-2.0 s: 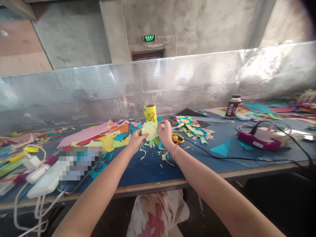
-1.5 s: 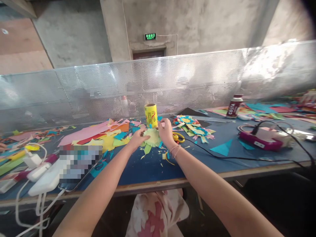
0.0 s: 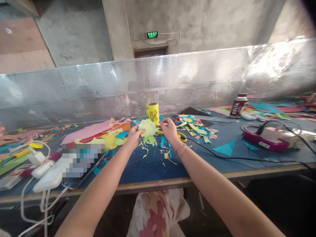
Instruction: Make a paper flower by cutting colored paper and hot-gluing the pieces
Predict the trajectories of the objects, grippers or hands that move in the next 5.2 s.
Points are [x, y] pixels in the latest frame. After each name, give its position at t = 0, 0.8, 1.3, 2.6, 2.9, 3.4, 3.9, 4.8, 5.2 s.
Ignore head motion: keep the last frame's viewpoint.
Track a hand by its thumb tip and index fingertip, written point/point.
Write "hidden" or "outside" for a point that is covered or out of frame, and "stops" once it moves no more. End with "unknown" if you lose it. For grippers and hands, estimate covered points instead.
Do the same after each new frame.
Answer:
light green and yellow paper flower: [148, 129] [152, 137] [153, 137] [152, 137] [152, 137] [152, 138] [152, 137] [151, 132] [148, 123]
left hand: [147, 129]/[144, 126] [151, 133]/[150, 128] [150, 133]/[149, 128] [150, 133]/[149, 128] [150, 133]/[149, 128] [151, 133]/[149, 128] [152, 133]/[150, 129] [151, 133]/[148, 131] [147, 131]/[150, 133]
right hand: [159, 121]/[162, 123] [158, 125]/[156, 124] [157, 126]/[156, 125] [157, 124]/[156, 123] [156, 127]/[155, 125] [154, 130]/[154, 126] [155, 131]/[155, 127] [154, 134]/[155, 128] [160, 133]/[155, 131]

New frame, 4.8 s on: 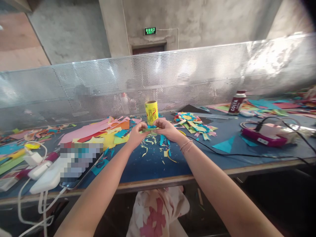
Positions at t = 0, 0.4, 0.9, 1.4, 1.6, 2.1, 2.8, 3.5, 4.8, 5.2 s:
light green and yellow paper flower: [151, 130] [147, 122] [147, 120] [147, 121] [147, 121] [147, 121] [148, 125] [150, 127] [150, 134] [152, 140]
left hand: [150, 131]/[147, 129] [146, 129]/[149, 131] [147, 128]/[148, 130] [146, 128]/[148, 130] [146, 127]/[148, 130] [146, 128]/[148, 131] [149, 130]/[151, 129] [150, 128]/[150, 128] [148, 125]/[146, 126] [143, 124]/[139, 125]
right hand: [153, 132]/[154, 126] [159, 131]/[154, 129] [156, 130]/[153, 129] [155, 130]/[151, 129] [155, 130]/[152, 131] [155, 130]/[152, 130] [156, 128]/[153, 128] [154, 127]/[153, 127] [151, 126]/[152, 126] [151, 134]/[150, 131]

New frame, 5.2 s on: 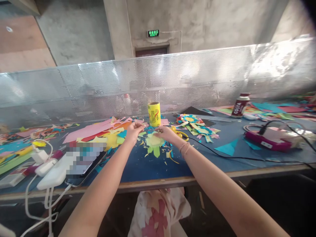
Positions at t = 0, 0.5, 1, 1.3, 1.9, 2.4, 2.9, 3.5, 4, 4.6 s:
light green and yellow paper flower: [154, 141] [155, 137] [154, 137] [157, 140] [157, 141] [157, 140] [157, 139] [156, 139] [150, 132] [142, 127]
left hand: [146, 125]/[141, 126] [151, 131]/[152, 129] [153, 132]/[154, 130] [153, 133]/[154, 130] [151, 133]/[154, 132] [151, 132]/[154, 130] [153, 137]/[153, 132] [154, 144]/[155, 136] [146, 135]/[146, 126] [140, 128]/[138, 128]
right hand: [153, 135]/[153, 132] [155, 128]/[153, 128] [155, 129]/[154, 130] [155, 129]/[155, 131] [156, 131]/[156, 133] [157, 129]/[156, 131] [159, 129]/[158, 130] [158, 131]/[161, 134] [156, 128]/[158, 129] [150, 123]/[149, 124]

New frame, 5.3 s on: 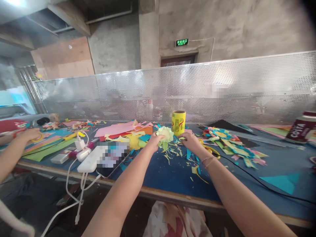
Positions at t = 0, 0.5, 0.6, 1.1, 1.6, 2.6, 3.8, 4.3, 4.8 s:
light green and yellow paper flower: [165, 136] [170, 137] [170, 136] [171, 138] [174, 136] stops
left hand: [168, 134]/[163, 132] [173, 137]/[168, 131] [173, 137]/[169, 131] [173, 137]/[169, 132] [167, 133]/[166, 131] [164, 130]/[163, 134] [167, 135]/[164, 137] [165, 135]/[162, 138] [166, 130]/[164, 137]
right hand: [181, 139]/[178, 139] [175, 136]/[177, 134] [176, 137]/[179, 134] [175, 138]/[179, 135] [181, 135]/[183, 133] stops

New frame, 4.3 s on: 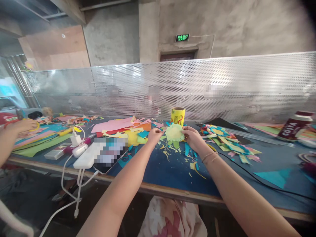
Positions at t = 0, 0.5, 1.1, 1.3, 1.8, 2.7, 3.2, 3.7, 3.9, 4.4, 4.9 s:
light green and yellow paper flower: [174, 134] [174, 133] [172, 134] [172, 134] [171, 135] [171, 137] [172, 138] stops
left hand: [164, 131]/[161, 134] [166, 127]/[164, 133] [169, 131]/[163, 132] [170, 131]/[163, 131] [168, 129]/[164, 130] [169, 130]/[166, 132] [171, 132]/[167, 133] [174, 134]/[169, 133] [174, 134]/[169, 133] [175, 134]/[172, 133] [175, 134]/[172, 133]
right hand: [180, 132]/[183, 129] [181, 131]/[183, 129] [178, 133]/[182, 131] [177, 132]/[182, 131] [175, 133]/[179, 132] [175, 132]/[178, 134] [175, 132]/[176, 133] [176, 131]/[178, 132] [176, 132]/[177, 133] stops

